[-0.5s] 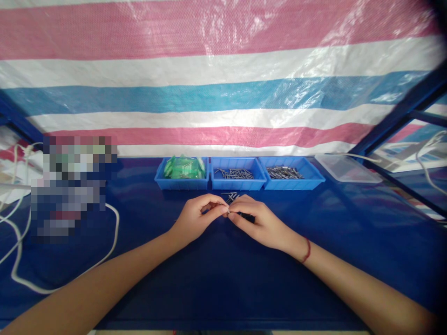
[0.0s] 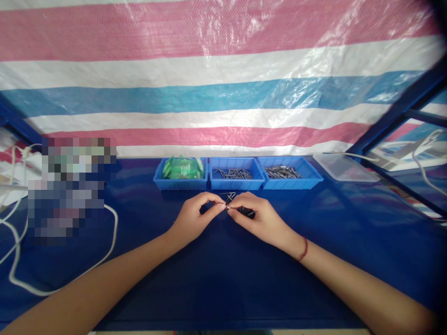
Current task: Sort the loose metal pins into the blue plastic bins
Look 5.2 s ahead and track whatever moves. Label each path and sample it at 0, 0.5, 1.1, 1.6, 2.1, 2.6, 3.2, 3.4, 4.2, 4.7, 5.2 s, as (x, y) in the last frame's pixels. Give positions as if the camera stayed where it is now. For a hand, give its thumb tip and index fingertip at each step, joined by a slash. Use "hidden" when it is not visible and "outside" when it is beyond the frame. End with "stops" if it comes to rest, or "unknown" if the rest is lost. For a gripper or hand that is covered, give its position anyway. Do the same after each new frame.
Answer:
metal pin: (227, 207) (281, 168) hidden hidden hidden hidden hidden hidden hidden hidden hidden
metal pin: hidden hidden hidden hidden (233, 214) (228, 203) (230, 212) (230, 207) (249, 178) hidden hidden
left hand: (223, 206)/(224, 206) (208, 213)/(202, 198) (200, 213)/(205, 213) (231, 230)/(230, 229) (229, 215)/(233, 215) (222, 207)/(225, 200) (233, 218)/(233, 218) (229, 213)/(229, 212) (227, 211)/(228, 206) (235, 237)/(249, 232) (226, 215)/(232, 214)
right hand: (231, 212)/(228, 215) (286, 164)/(283, 166) (263, 181)/(260, 181) (243, 203)/(241, 208) (228, 224)/(223, 216) (235, 207)/(232, 209) (234, 211)/(235, 215) (236, 209)/(234, 209) (256, 186)/(254, 190) (257, 185)/(254, 186) (237, 211)/(237, 212)

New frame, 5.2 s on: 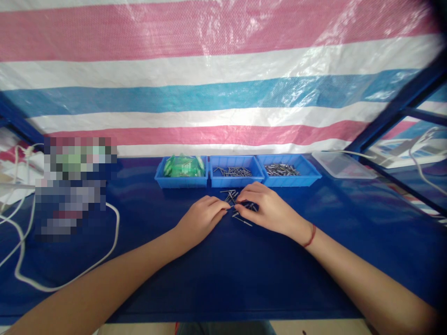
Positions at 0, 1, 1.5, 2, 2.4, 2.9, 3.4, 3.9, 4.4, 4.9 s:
metal pin: (232, 207) (231, 204) (229, 199) (274, 169) hidden hidden hidden hidden hidden hidden
metal pin: hidden hidden hidden hidden (232, 209) (230, 205) (229, 201) (228, 199) (227, 199) (262, 163)
left hand: (226, 211)/(232, 211) (231, 212)/(231, 200) (225, 203)/(225, 203) (238, 227)/(242, 215) (227, 211)/(231, 211) (223, 206)/(229, 203) (223, 204)/(231, 200) (223, 201)/(224, 203) (223, 201)/(225, 203) (228, 210)/(231, 208)
right hand: (237, 207)/(238, 208) (232, 205)/(234, 209) (233, 206)/(231, 204) (281, 167)/(281, 167) (248, 219)/(244, 212) (239, 212)/(232, 207) (237, 205)/(233, 208) (234, 204)/(230, 208) (234, 205)/(233, 206) (271, 168)/(270, 169)

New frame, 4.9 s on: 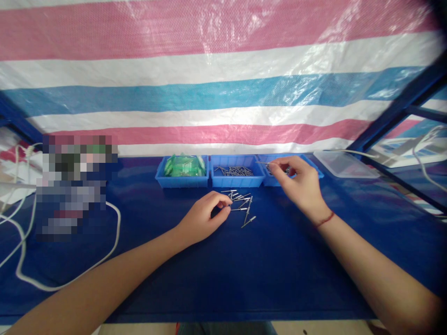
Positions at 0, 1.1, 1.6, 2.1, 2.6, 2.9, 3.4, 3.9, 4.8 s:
metal pin: hidden (237, 214) (233, 207) (230, 207) (231, 203) (233, 200) (273, 161) hidden hidden
left hand: (229, 209)/(232, 208) (231, 217)/(236, 217) (234, 216)/(233, 207) (234, 213)/(232, 218) (231, 210)/(231, 211) (228, 205)/(227, 206) (242, 240)/(249, 221) (230, 215)/(233, 213) (228, 206)/(228, 205)
right hand: (273, 167)/(271, 168) (249, 217)/(244, 220) (238, 206)/(236, 210) (232, 207)/(233, 209) (235, 204)/(232, 206) (236, 203)/(233, 205) (278, 165)/(277, 167) (256, 182)/(252, 179) (236, 202)/(236, 207)

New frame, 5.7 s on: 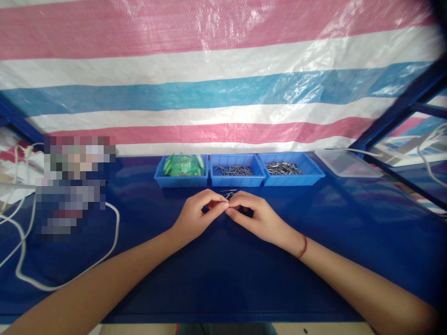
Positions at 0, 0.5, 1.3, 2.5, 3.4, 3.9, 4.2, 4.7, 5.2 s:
metal pin: (228, 204) (245, 179) hidden hidden hidden hidden hidden hidden hidden
metal pin: hidden hidden (230, 204) (231, 202) (229, 203) (229, 200) (274, 165) hidden hidden
left hand: (225, 205)/(226, 206) (231, 212)/(230, 193) (225, 209)/(231, 209) (227, 207)/(225, 208) (225, 205)/(228, 203) (224, 202)/(228, 200) (229, 210)/(227, 198) (221, 201)/(221, 204) (222, 202)/(225, 200)
right hand: (229, 211)/(228, 215) (254, 181)/(253, 187) (251, 186)/(246, 185) (234, 203)/(235, 209) (230, 210)/(229, 214) (234, 204)/(235, 208) (279, 166)/(278, 168) (251, 186)/(249, 183) (233, 204)/(227, 195)

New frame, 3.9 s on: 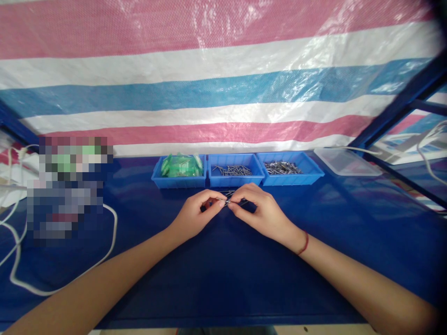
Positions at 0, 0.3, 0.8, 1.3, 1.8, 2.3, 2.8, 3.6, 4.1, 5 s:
metal pin: (228, 201) (273, 165) hidden hidden hidden hidden hidden hidden hidden hidden
metal pin: hidden hidden (225, 202) (225, 200) (225, 202) (228, 198) (227, 200) (258, 167) hidden hidden
left hand: (222, 204)/(226, 201) (227, 211)/(225, 198) (220, 202)/(219, 204) (220, 203)/(224, 201) (224, 206)/(224, 203) (222, 203)/(224, 205) (221, 202)/(222, 205) (227, 212)/(229, 200) (225, 210)/(226, 209) (225, 208)/(227, 205)
right hand: (232, 205)/(233, 209) (278, 166)/(277, 168) (249, 186)/(247, 183) (231, 205)/(225, 195) (230, 207)/(227, 207) (235, 201)/(235, 204) (235, 205)/(233, 208) (264, 174)/(263, 173) (261, 177)/(258, 173) (231, 208)/(226, 209)

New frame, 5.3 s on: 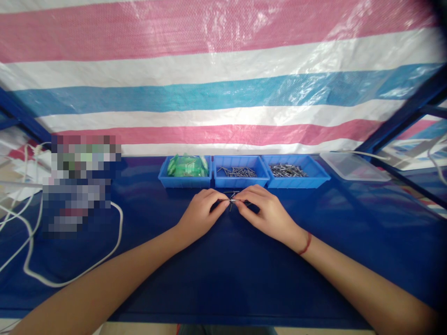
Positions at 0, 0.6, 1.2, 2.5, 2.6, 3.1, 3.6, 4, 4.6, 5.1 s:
metal pin: hidden (226, 221) (226, 221) (230, 205) (230, 202) (231, 202) (232, 202) (233, 199) hidden hidden
metal pin: hidden hidden hidden hidden (237, 225) (237, 225) (237, 225) (237, 225) (241, 227) (230, 208)
left hand: (228, 203)/(228, 206) (226, 200)/(228, 200) (226, 201)/(229, 200) (229, 208)/(230, 209) (228, 206)/(230, 203) (228, 204)/(226, 198) (228, 204)/(226, 196) (227, 205)/(227, 190) (236, 223)/(235, 222) (230, 209)/(229, 212)
right hand: (239, 204)/(235, 206) (235, 206)/(231, 209) (236, 204)/(237, 209) (233, 209)/(228, 208) (234, 206)/(229, 208) (233, 209)/(230, 212) (233, 210)/(227, 210) (238, 201)/(238, 203) (274, 172)/(275, 163) (235, 214)/(236, 217)

